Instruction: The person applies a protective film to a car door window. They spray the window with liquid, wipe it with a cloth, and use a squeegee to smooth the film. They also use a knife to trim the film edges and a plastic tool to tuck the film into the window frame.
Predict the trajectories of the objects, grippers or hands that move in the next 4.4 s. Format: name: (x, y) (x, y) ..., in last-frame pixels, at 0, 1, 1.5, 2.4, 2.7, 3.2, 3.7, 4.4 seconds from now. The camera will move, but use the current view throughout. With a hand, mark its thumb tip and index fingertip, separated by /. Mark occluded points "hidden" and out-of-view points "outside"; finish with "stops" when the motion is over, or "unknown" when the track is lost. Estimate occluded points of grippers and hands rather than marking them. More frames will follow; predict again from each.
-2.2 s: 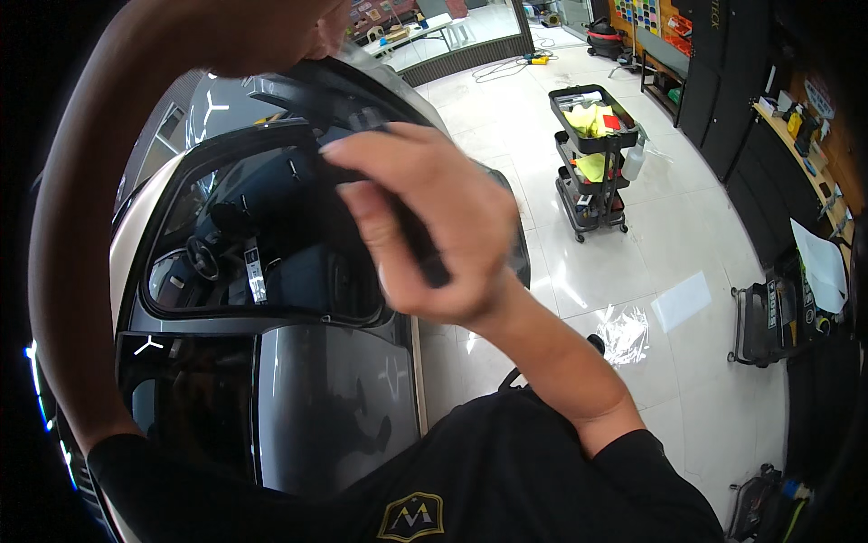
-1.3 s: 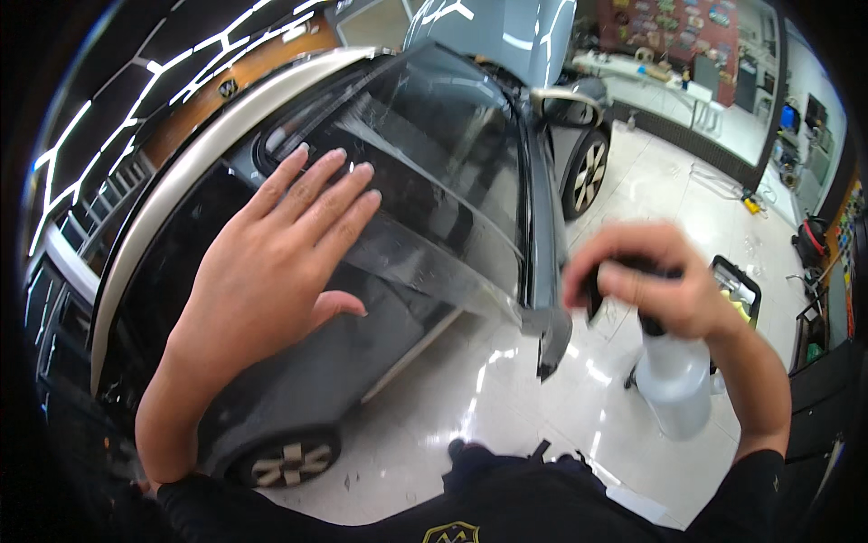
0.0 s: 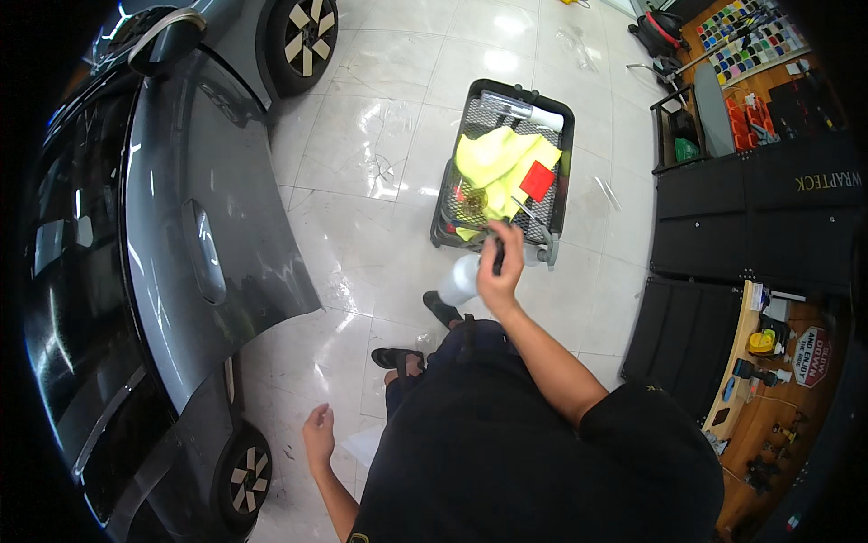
white spray bottle with black trigger: (468, 273) (507, 257) stops
red squeegee: (537, 181) (534, 161) (184, 274) (110, 475) (111, 469) (104, 476) hidden hidden
clear protective film: (115, 434) (115, 434) (115, 434) (114, 471) (120, 475) (118, 471) (106, 469) (109, 466)
left hand: (329, 411)/(325, 405) (352, 463)/(353, 465) (160, 538)/(149, 519) unknown
right hand: (493, 240)/(492, 225) (516, 167)/(523, 171) (202, 263)/(183, 254) (110, 450)/(106, 477) (118, 444)/(112, 474) (108, 447)/(103, 484) unknown

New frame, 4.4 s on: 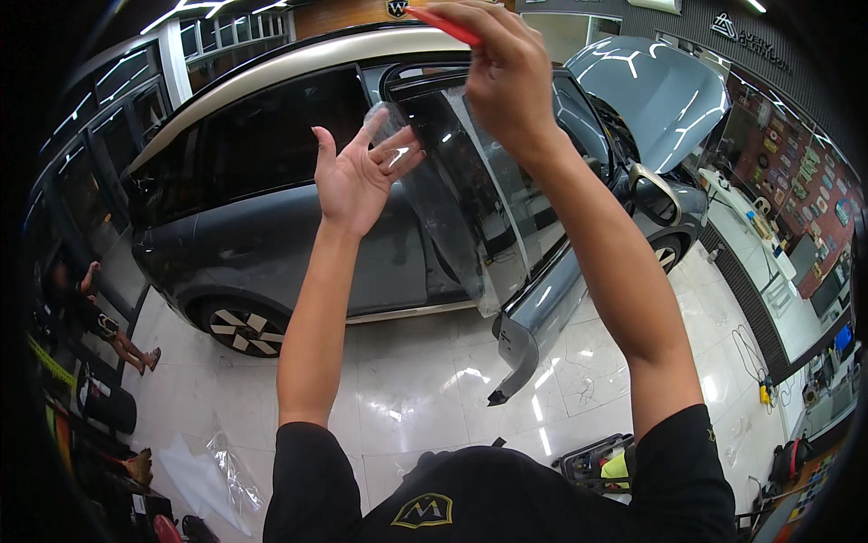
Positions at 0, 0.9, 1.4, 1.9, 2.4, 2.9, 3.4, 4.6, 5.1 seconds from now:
red squeegee: (445, 24) (685, 470) (674, 471) (674, 471) (674, 471) hidden hidden hidden hidden
slim utility knife: hidden (654, 498) (649, 444) (634, 374) (536, 222) (482, 147) (474, 151) (443, 162) (444, 163)
clear protective film: (441, 204) (402, 222) (402, 222) (402, 222) (434, 207) (419, 212) (419, 218) (410, 215) (411, 217)
left hand: (311, 129)/(386, 114) (372, 420)/(360, 422) (445, 406)/(436, 402) (352, 257)/(371, 240) (412, 96)/(411, 93) (405, 108)/(393, 121) (405, 116)/(395, 123) (396, 113)/(388, 125) (396, 114)/(390, 125)
right hand: (474, 46)/(435, 16) (682, 476)/(679, 474) (653, 482)/(655, 480) (627, 388)/(627, 372) (541, 250)/(535, 217) (485, 158)/(491, 148) (472, 155)/(474, 143) (457, 165)/(453, 138) (457, 166)/(449, 137)

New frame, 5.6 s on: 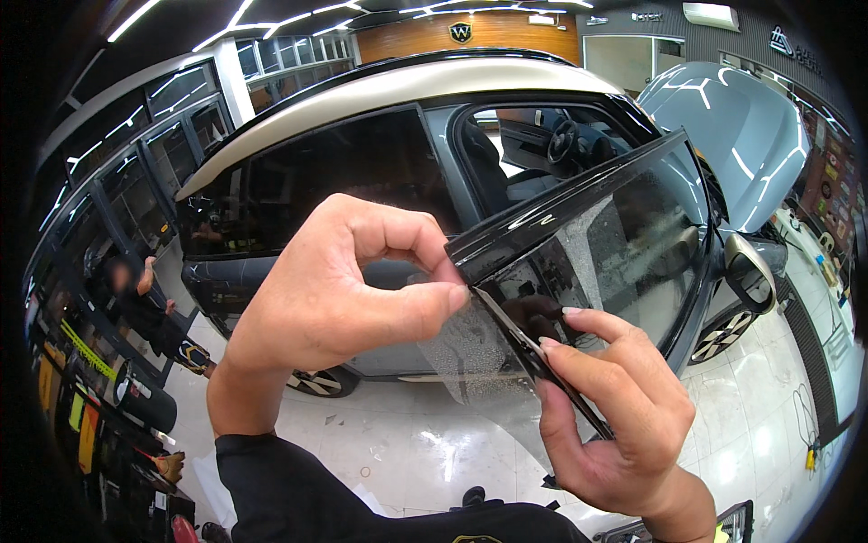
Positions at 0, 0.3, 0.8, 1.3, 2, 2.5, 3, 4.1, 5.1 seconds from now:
slim utility knife: (540, 357) (538, 358) (531, 355) (533, 360) (535, 361) (539, 364) (539, 368) (548, 379) (552, 398)
left hand: (456, 298)/(443, 297) (457, 299)/(446, 295) (452, 302)/(442, 293) (458, 302)/(445, 293) (453, 302)/(443, 295) (444, 302)/(437, 298) (434, 316)/(428, 307) (419, 328)/(419, 322) (403, 344)/(410, 341)
right hand: (558, 384)/(554, 351) (560, 384)/(555, 354) (553, 380)/(545, 351) (554, 386)/(552, 350) (553, 390)/(553, 351) (554, 392)/(555, 354) (555, 395)/(556, 359) (567, 411)/(566, 375) (567, 422)/(567, 393)

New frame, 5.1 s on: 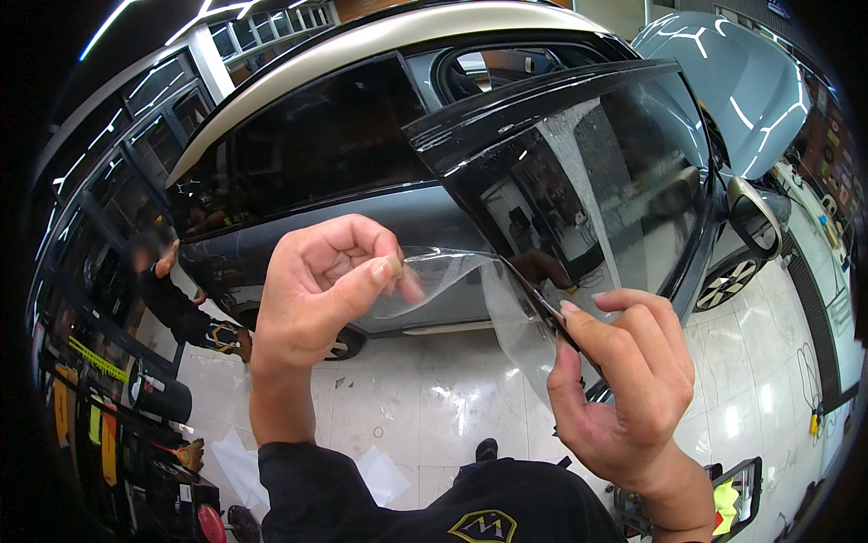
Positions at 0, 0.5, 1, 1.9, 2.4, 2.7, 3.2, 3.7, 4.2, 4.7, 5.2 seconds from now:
slim utility knife: (559, 322) (559, 329) (564, 338) (574, 358) (576, 362) (577, 362) (573, 360) (570, 362) (561, 369) stops
clear protective film: (495, 288) (497, 303) (497, 306) (508, 331) (506, 337) (508, 340) (500, 343) (489, 349) (469, 359) (509, 368) (509, 368)
left hand: (387, 267)/(396, 266) (384, 282)/(394, 284) (382, 286)/(390, 286) (398, 305)/(404, 305) (406, 309)/(411, 308) (408, 312)/(413, 312) (406, 313)/(408, 315) (402, 311)/(404, 312) (375, 316)/(378, 312) (419, 344)/(434, 278) (500, 349)/(511, 308)
right hand: (577, 351)/(574, 313) (578, 357)/(578, 326) (581, 363)/(582, 332) (586, 377)/(586, 350) (588, 378)/(589, 355) (593, 382)/(594, 358) (591, 381)/(590, 357) (592, 388)/(590, 359) (591, 402)/(592, 363) (589, 401)/(590, 364) (584, 400)/(586, 364)

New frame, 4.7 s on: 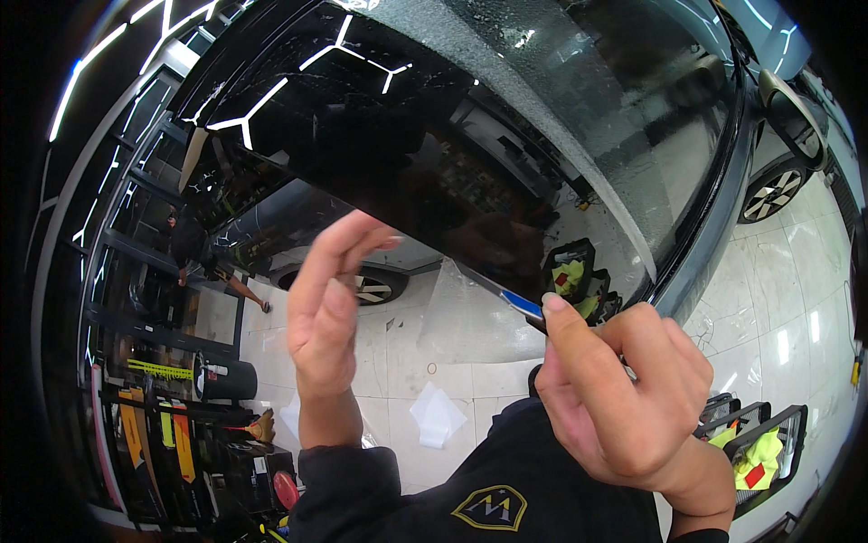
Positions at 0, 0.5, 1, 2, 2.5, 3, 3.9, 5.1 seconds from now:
slim utility knife: (530, 310) (534, 312) (535, 309) (535, 307) (541, 309) (548, 313) (558, 321) (564, 327)
left hand: (335, 296)/(366, 213) (411, 295)/(451, 233) (401, 314)/(421, 276) (385, 254)/(397, 270) (387, 258)/(402, 282) (393, 258)/(407, 283) (397, 258)/(412, 276) (405, 262)/(418, 268)
right hand: (584, 351)/(567, 305) (574, 351)/(559, 305) (573, 341)/(559, 301) (573, 336)/(558, 294) (567, 344)/(564, 296) (579, 337)/(568, 302) (586, 341)/(578, 311) (586, 350)/(585, 322)

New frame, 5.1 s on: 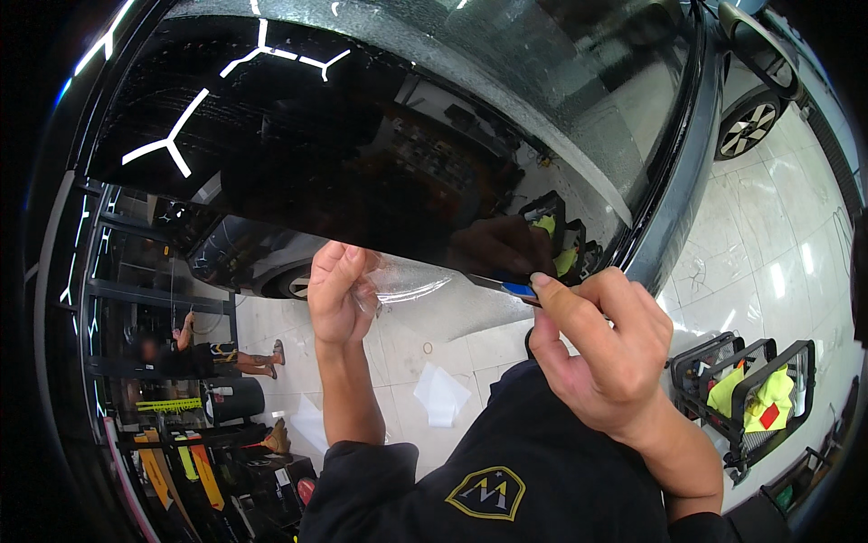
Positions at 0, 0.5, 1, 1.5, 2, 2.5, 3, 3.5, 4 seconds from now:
slim utility knife: (525, 291) (530, 294) (536, 294) (537, 294) (544, 295) (570, 347) (594, 342) (604, 355) (585, 317)
clear protective film: (431, 292) (438, 293) (440, 290) (443, 293) (452, 296) (459, 304) (456, 260) (507, 293) (508, 296)
left hand: (349, 248)/(365, 252) (352, 247)/(367, 250) (356, 251)/(369, 247) (356, 251)/(370, 248) (364, 253)/(374, 251) (368, 251)/(377, 239) (380, 213)/(391, 224) (413, 340)/(518, 260) (412, 276)/(460, 242)
right hand: (557, 313)/(546, 282) (554, 322)/(550, 282) (565, 311)/(557, 289) (560, 319)/(559, 287) (567, 318)/(565, 288) (585, 350)/(584, 328) (590, 350)/(598, 335) (603, 366)/(609, 349) (589, 323)/(591, 305)

